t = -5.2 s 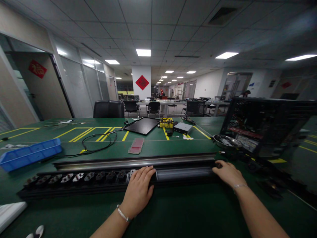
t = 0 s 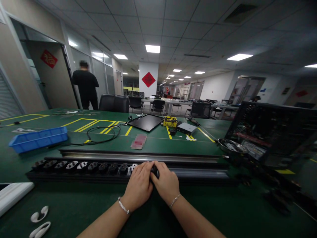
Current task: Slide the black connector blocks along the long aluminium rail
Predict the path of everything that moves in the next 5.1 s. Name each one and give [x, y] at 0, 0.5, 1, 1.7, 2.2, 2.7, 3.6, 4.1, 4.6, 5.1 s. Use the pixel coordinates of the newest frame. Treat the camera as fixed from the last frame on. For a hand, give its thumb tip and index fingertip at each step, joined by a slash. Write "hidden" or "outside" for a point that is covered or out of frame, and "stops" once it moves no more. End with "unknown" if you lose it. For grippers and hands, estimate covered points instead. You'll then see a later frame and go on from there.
black connector block: [155, 171] [156, 170] [158, 169] [158, 170] [159, 169] [161, 169] [162, 169] [165, 168] stops
left hand: [147, 179]/[154, 163] [150, 180]/[156, 165] [150, 181]/[156, 168] [149, 181]/[157, 169] [150, 182]/[157, 169] [151, 182]/[156, 175] stops
right hand: [152, 172]/[153, 163] [153, 170]/[155, 169] [156, 170]/[157, 168] [156, 169]/[158, 168] [158, 169]/[160, 169] [161, 170]/[160, 168] [163, 170]/[160, 165] [164, 170]/[164, 164] stops

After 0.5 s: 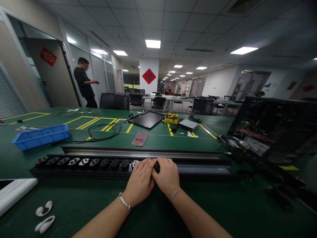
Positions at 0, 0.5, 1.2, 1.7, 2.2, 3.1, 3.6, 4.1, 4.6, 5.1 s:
black connector block: [157, 167] [159, 166] [159, 166] [160, 165] [162, 165] [163, 165] [166, 164] stops
left hand: [151, 176]/[157, 161] [151, 177]/[157, 164] [151, 177]/[158, 165] [151, 178]/[158, 165] [152, 178]/[157, 171] stops
right hand: [154, 166]/[156, 165] [157, 166]/[159, 164] [157, 166]/[159, 164] [159, 165]/[161, 165] [162, 166]/[161, 164] [164, 167]/[161, 161] [166, 166]/[165, 161] [166, 166]/[165, 161] stops

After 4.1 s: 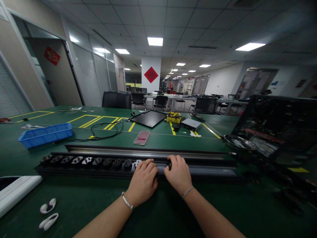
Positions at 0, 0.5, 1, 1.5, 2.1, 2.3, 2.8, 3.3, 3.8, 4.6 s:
black connector block: [169, 164] [170, 164] [170, 164] [171, 164] [171, 164] [171, 164] [173, 164] [176, 164] [177, 164] [180, 164]
right hand: [169, 166]/[168, 161] [170, 167]/[168, 161] [172, 167]/[168, 161] [173, 167]/[168, 161] [173, 167]/[168, 162] [174, 167]/[168, 162] [175, 166]/[170, 161] [174, 167]/[177, 160] [175, 167]/[177, 160] [178, 167]/[182, 162]

